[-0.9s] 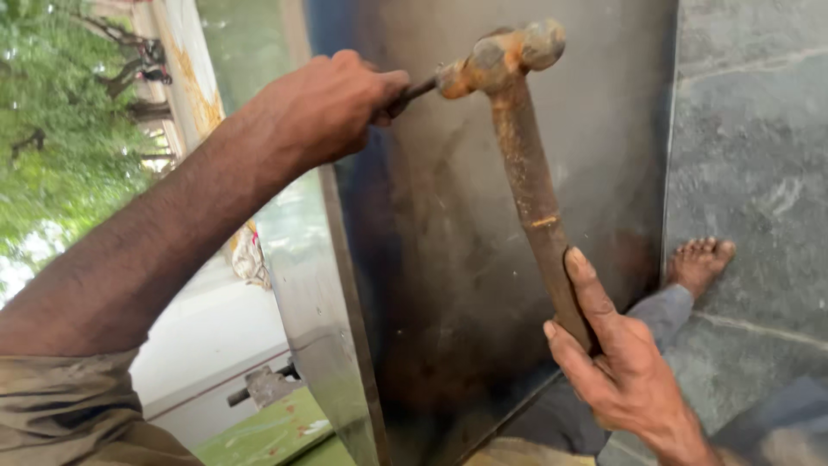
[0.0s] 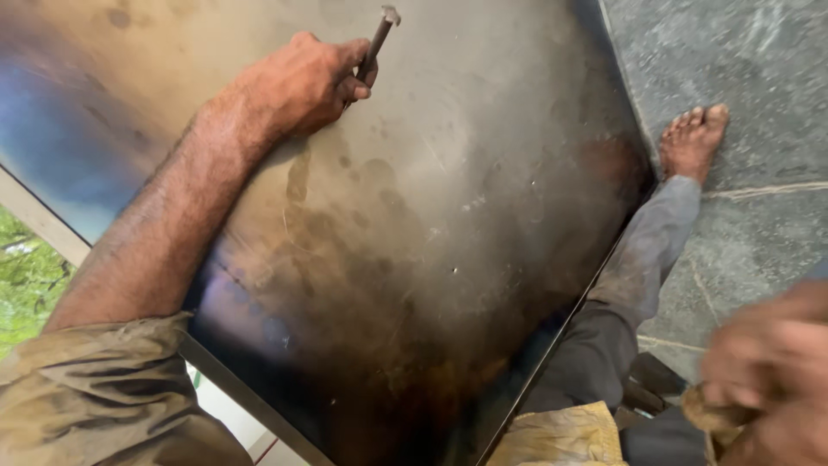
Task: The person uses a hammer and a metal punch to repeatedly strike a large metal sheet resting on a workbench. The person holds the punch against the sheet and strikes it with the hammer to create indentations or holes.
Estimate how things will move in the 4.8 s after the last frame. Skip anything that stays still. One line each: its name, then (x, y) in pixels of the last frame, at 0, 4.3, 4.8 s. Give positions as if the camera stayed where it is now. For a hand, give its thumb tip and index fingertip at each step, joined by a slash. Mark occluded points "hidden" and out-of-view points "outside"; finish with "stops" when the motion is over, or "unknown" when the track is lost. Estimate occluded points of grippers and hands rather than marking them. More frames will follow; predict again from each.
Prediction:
wooden-handled hammer: (714, 412) (775, 107) (753, 147)
metal punch: (373, 52) hidden (624, 52)
left hand: (358, 87)/(360, 81) outside (612, 75)/(617, 63)
right hand: (647, 289)/(696, 220) (747, 136)/(798, 95) (727, 197)/(743, 174)

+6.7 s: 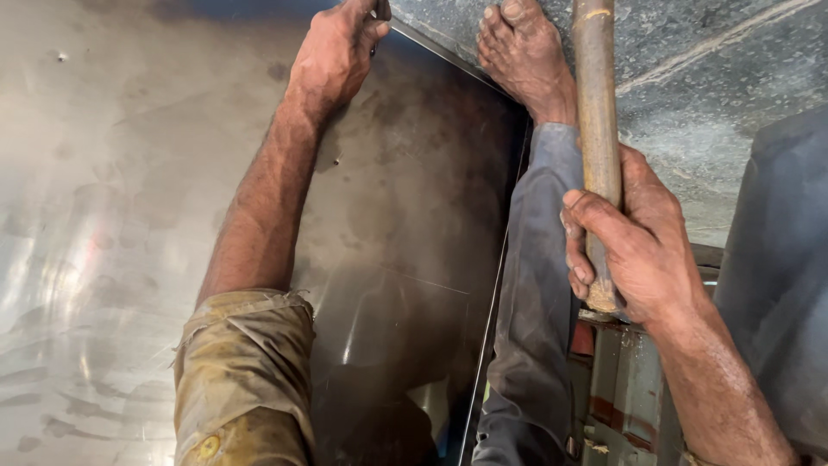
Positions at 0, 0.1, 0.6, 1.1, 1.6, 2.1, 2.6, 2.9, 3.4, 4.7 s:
wooden-handled hammer: (596, 110) (597, 110) (594, 117) (637, 99) (698, 104) (722, 128) (741, 183) (719, 165) (518, 123) hidden
metal punch: (383, 10) (384, 10) (390, 17) (403, 18) (395, 16) (395, 18) (397, 16) (397, 15) (394, 17) outside
left hand: (383, 25)/(378, 13) (386, 24)/(380, 15) (385, 33)/(387, 14) (385, 37)/(389, 26) (385, 34)/(394, 11) (389, 33)/outside (389, 36)/(394, 10) (387, 33)/(395, 11) (387, 22)/(396, 7) outside
right hand: (574, 198)/(586, 141) (573, 198)/(585, 144) (571, 200)/(572, 146) (596, 196)/(612, 129) (626, 188)/(702, 73) (654, 201)/(642, 223) (704, 207)/(678, 253) (659, 182)/(602, 218) (533, 216)/(564, 125) (400, 230)/(399, 215)

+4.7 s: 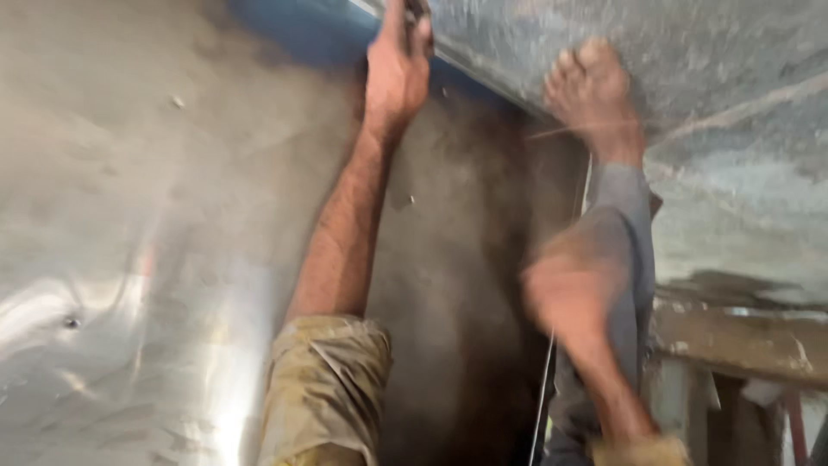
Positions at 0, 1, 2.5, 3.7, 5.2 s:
metal punch: (411, 16) (345, 132) (404, 155) (410, 148) (409, 145)
left hand: (417, 23)/(414, 10) (363, 185)/(342, 147) (415, 184)/(409, 173) (422, 179)/(412, 174) (421, 178)/(410, 171)
right hand: (480, 272)/(475, 256) outside/(815, 232) (818, 260)/(800, 222) (827, 255)/(809, 219) (821, 245)/(800, 209)

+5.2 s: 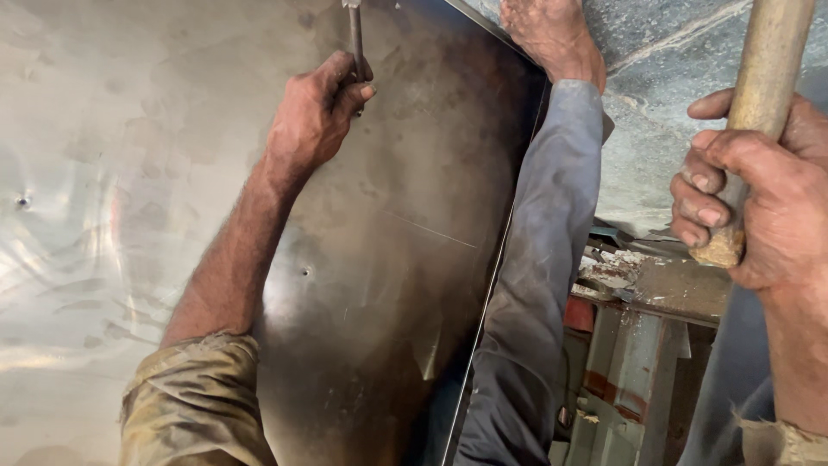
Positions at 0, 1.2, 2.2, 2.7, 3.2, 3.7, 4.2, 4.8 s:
wooden-handled hammer: (766, 78) (764, 80) (681, 107) (512, 142) (599, 132) (708, 95) (699, 99) (707, 102)
metal punch: (357, 49) (357, 51) (356, 59) (376, 72) (389, 86) (358, 75) (362, 65) (367, 63)
left hand: (369, 85)/(360, 79) (371, 82)/(361, 77) (358, 96)/(360, 89) (360, 100)/(364, 96) (361, 104)/(373, 99) (354, 92)/(351, 83) (367, 94)/(363, 87) (370, 95)/(364, 88)
right hand: (714, 147)/(704, 114) (718, 145)/(701, 112) (643, 200)/(702, 74) (559, 296)/(576, 197) (601, 269)/(634, 170) (668, 179)/(742, 66) (668, 172)/(740, 53) (675, 165)/(687, 115)

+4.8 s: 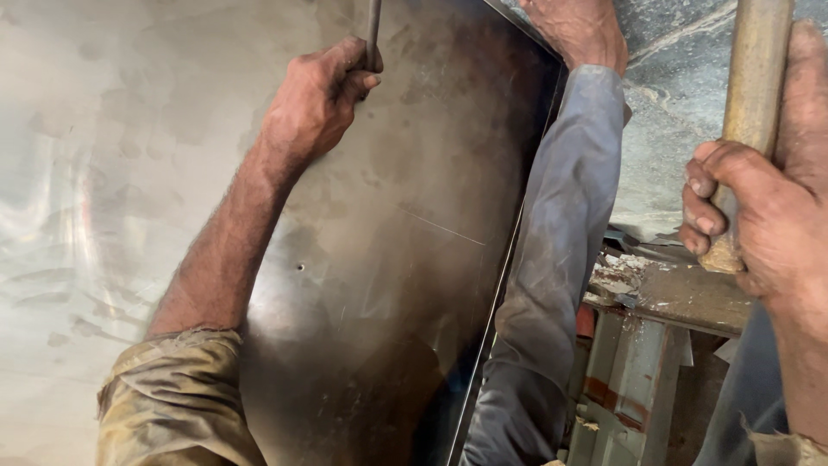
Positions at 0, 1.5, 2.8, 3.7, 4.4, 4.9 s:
wooden-handled hammer: (754, 84) (684, 119) (617, 168) hidden (618, 218) (680, 202)
metal punch: (373, 39) (391, 56) (404, 49) outside outside (272, 216)
left hand: (375, 76)/(369, 67) (373, 87)/(375, 80) (368, 85)/(373, 79) (336, 18)/outside (347, 5)/(336, 1) (282, 235)/(278, 220)
right hand: (715, 156)/(729, 100) (654, 215)/(656, 172) (546, 277)/(568, 198) outside (547, 342)/(538, 324) (636, 314)/(640, 273)

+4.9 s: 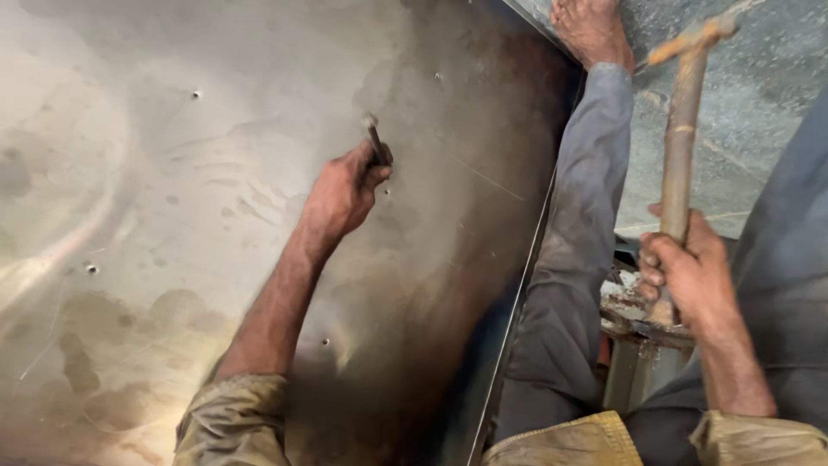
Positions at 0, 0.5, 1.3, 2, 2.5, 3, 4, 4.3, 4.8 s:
wooden-handled hammer: (681, 149) (754, 190) (686, 149) (754, 103) (742, 108) (739, 110) (737, 103) stops
metal punch: (378, 146) (381, 156) (416, 195) (375, 155) stops
left hand: (382, 162)/(381, 150) (380, 182)/(381, 177) (380, 198)/(397, 188) (379, 176)/(378, 167) (385, 181)/(382, 172) stops
right hand: (651, 239)/(653, 212) (654, 282)/(672, 223) (664, 241)/(716, 151) (722, 140)/(718, 143) (716, 141)/(712, 137) (712, 139)/(707, 131) (715, 131)/(713, 130) stops

